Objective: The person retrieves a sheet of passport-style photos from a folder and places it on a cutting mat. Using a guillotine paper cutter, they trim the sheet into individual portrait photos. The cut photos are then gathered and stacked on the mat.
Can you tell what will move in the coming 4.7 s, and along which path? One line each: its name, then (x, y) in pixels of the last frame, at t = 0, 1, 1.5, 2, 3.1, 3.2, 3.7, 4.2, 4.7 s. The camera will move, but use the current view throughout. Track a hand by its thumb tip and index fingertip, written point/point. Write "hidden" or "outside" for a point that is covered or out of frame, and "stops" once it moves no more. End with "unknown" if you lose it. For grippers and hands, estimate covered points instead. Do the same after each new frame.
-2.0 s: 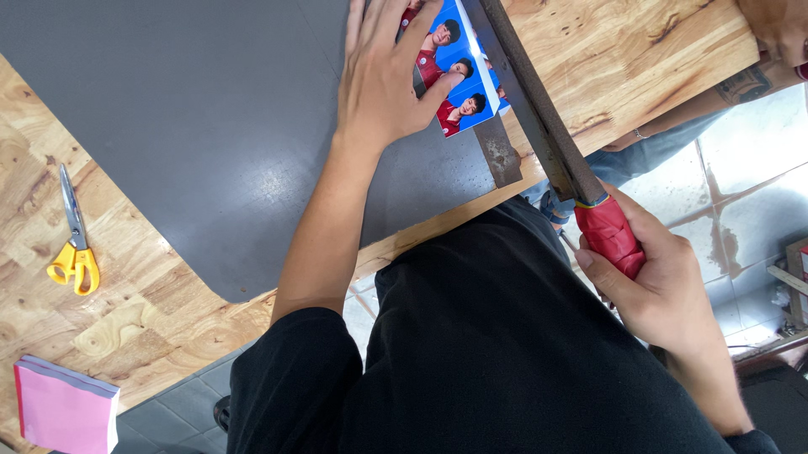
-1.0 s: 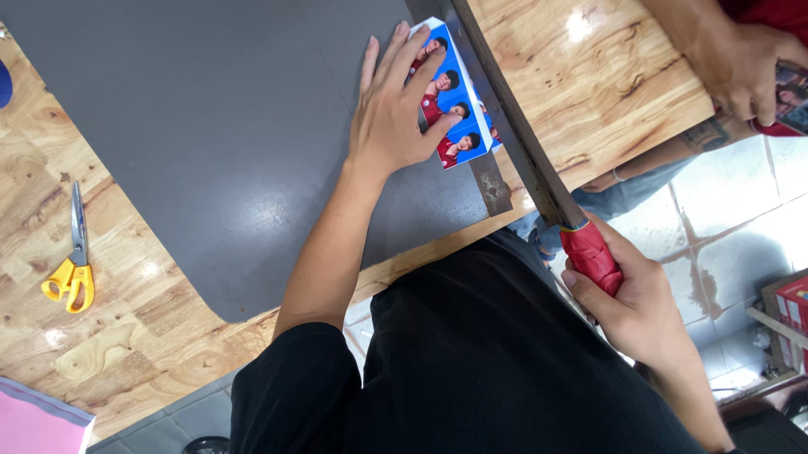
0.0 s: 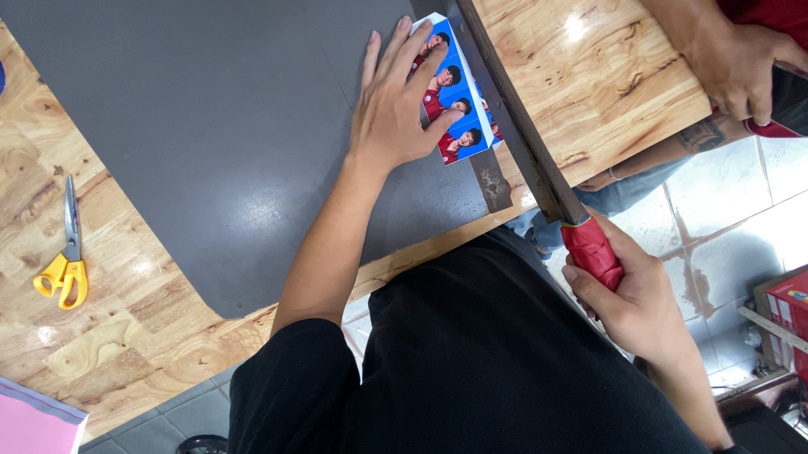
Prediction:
strip of blue passport photos: (451, 92) (452, 92) (454, 95) (455, 96) (453, 94) (454, 95) (453, 95) (442, 97) (412, 104)
left hand: (458, 114)/(441, 49) (463, 115)/(442, 48) (464, 117)/(445, 49) (465, 116)/(445, 50) (463, 115)/(443, 51) (463, 115)/(444, 52) (464, 116)/(444, 54) (453, 118)/(428, 62) (406, 134)/(385, 103)
right hand: (567, 274)/(578, 211) (567, 274)/(580, 210) (549, 262)/(556, 206) (562, 273)/(570, 213) (573, 277)/(579, 214) (573, 276)/(579, 214) (570, 273)/(580, 215) stops

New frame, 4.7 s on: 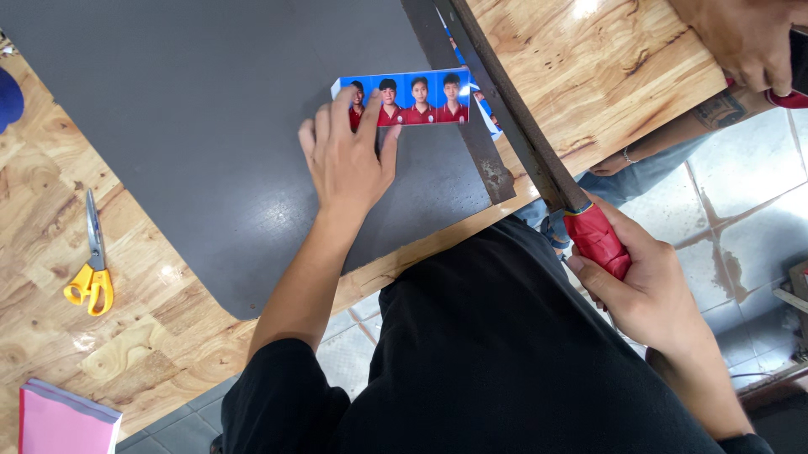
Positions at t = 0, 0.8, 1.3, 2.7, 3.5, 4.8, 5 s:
guillotine cutter blade arm with red handle: (540, 154) (542, 151) (540, 154) (540, 155) (540, 155) (516, 149) (513, 144)
strip of blue passport photos: (403, 98) (382, 93) (392, 83) (398, 83) (397, 82) (396, 83) (392, 93)
left hand: (398, 130)/(375, 99) (430, 99)/(430, 69) (444, 80)/(436, 55) (453, 75)/(443, 52) (453, 75)/(443, 52) (451, 76)/(442, 53) (445, 87)/(437, 62)
right hand: (573, 264)/(582, 200) (572, 263)/(580, 199) (572, 262)/(582, 201) (572, 261)/(580, 199) (569, 261)/(578, 199) (544, 246)/(553, 189) (545, 245)/(553, 189)

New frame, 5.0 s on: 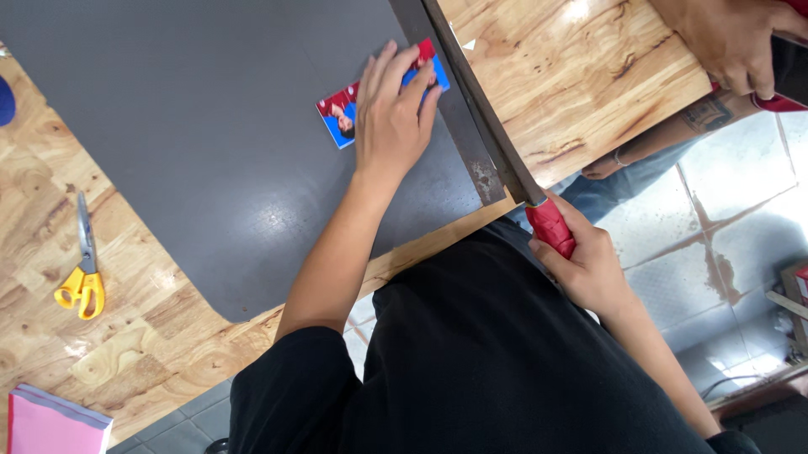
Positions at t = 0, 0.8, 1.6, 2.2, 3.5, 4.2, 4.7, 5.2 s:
guillotine cutter blade arm with red handle: (502, 146) (500, 143) (502, 142) (551, 148) (549, 157) (550, 158) (536, 156) (516, 153)
strip of blue passport photos: (383, 95) (355, 141) (357, 132) (410, 95) (419, 81) (420, 82) (419, 81) (411, 83)
left hand: (435, 90)/(427, 65) (366, 158)/(340, 108) (393, 145)/(376, 113) (433, 111)/(427, 80) (446, 94)/(438, 67) stops
right hand: (535, 246)/(543, 190) (530, 244)/(535, 187) (528, 242)/(538, 186) (601, 289)/(605, 197) (592, 288)/(596, 204) (588, 284)/(594, 201) (568, 268)/(579, 195) (542, 251)/(550, 188)

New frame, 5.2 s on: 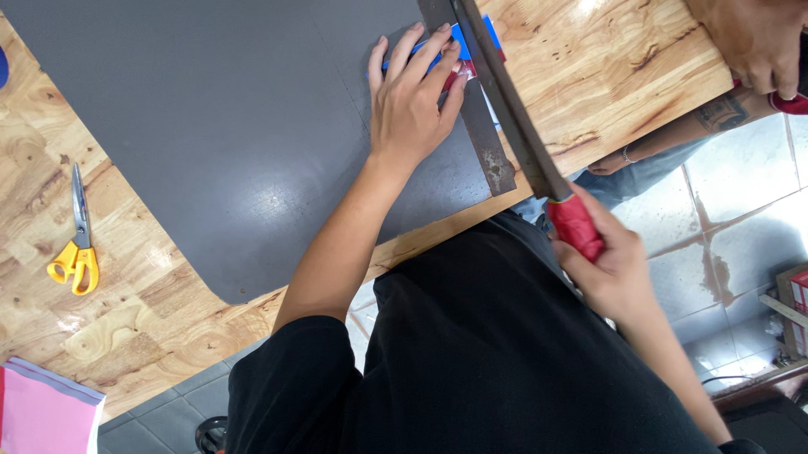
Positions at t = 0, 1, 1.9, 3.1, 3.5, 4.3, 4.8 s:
guillotine cutter blade arm with red handle: (532, 144) (560, 147) (559, 149) (561, 151) (560, 152) (521, 141) (561, 147)
strip of blue passport photos: (427, 64) (451, 51) (454, 51) (455, 51) (454, 51) (438, 59) (439, 59)
left hand: (461, 79)/(456, 50) (464, 76)/(453, 40) (463, 78)/(454, 49) (466, 78)/(455, 50) (467, 77)/(457, 50) (462, 77)/(453, 49) (457, 79)/(441, 39)
right hand: (552, 245)/(565, 182) (584, 268)/(602, 192) (580, 266)/(600, 191) (579, 265)/(600, 191) (580, 266)/(600, 192) (546, 240)/(556, 178) (589, 269)/(606, 193)

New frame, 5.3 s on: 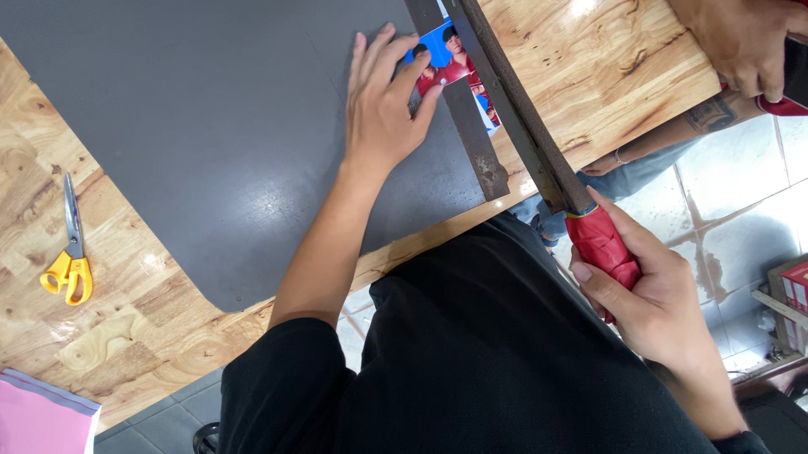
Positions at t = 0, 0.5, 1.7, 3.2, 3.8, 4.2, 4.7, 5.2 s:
guillotine cutter blade arm with red handle: (550, 156) (547, 154) (541, 158) (531, 161) (527, 155) (527, 152) (514, 145) (469, 125)
left hand: (437, 88)/(427, 57) (455, 78)/(442, 48) (458, 78)/(447, 53) (454, 77)/(446, 53) (455, 78)/(446, 52) (454, 78)/(446, 53) (453, 80)/(446, 53) (453, 86)/(445, 59)
right hand: (575, 271)/(590, 198) (573, 271)/(589, 197) (572, 270)/(587, 197) (569, 268)/(583, 195) (561, 261)/(572, 192) (558, 257)/(570, 193) (539, 247)/(549, 188) (527, 78)/(538, 81)

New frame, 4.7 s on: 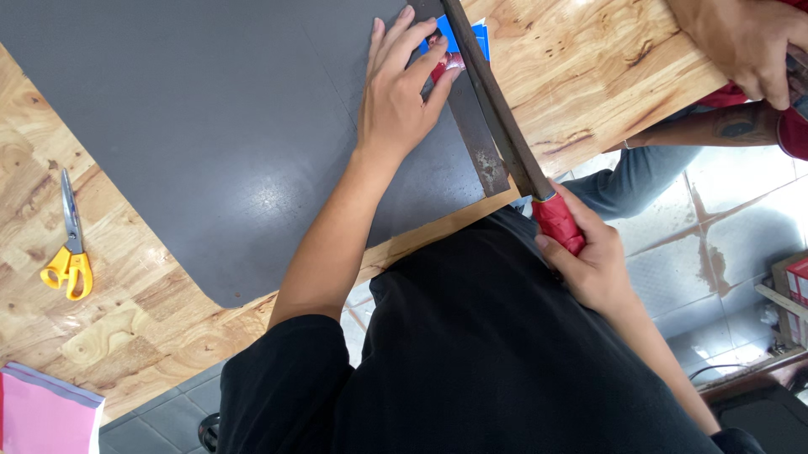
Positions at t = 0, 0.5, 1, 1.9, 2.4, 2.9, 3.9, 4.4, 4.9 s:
guillotine cutter blade arm with red handle: (515, 143) (465, 128) stops
strip of blue passport photos: (442, 50) (442, 56) (447, 54) (447, 81) (432, 137) hidden hidden hidden hidden
stack of cut passport photos: hidden (484, 49) (496, 50) (586, 94) (468, 142) (378, 129) (378, 129) (375, 130) (371, 114)
left hand: (454, 72)/(446, 44) (453, 79)/(446, 50) (460, 77)/(453, 49) (456, 91)/(448, 46) (428, 153)/(430, 113) (376, 141)/(366, 116) (381, 141)/(364, 104) (375, 143)/(367, 117) (375, 137)/(346, 100)
right hand: (541, 244)/(551, 184) (530, 70)/(542, 73) (473, 51)/(505, 40) (587, 104)/(593, 78) (473, 151)/(468, 123) (389, 138)/(389, 97) (366, 152)/(385, 92) (373, 151)/(374, 101) (390, 122)/(392, 118)

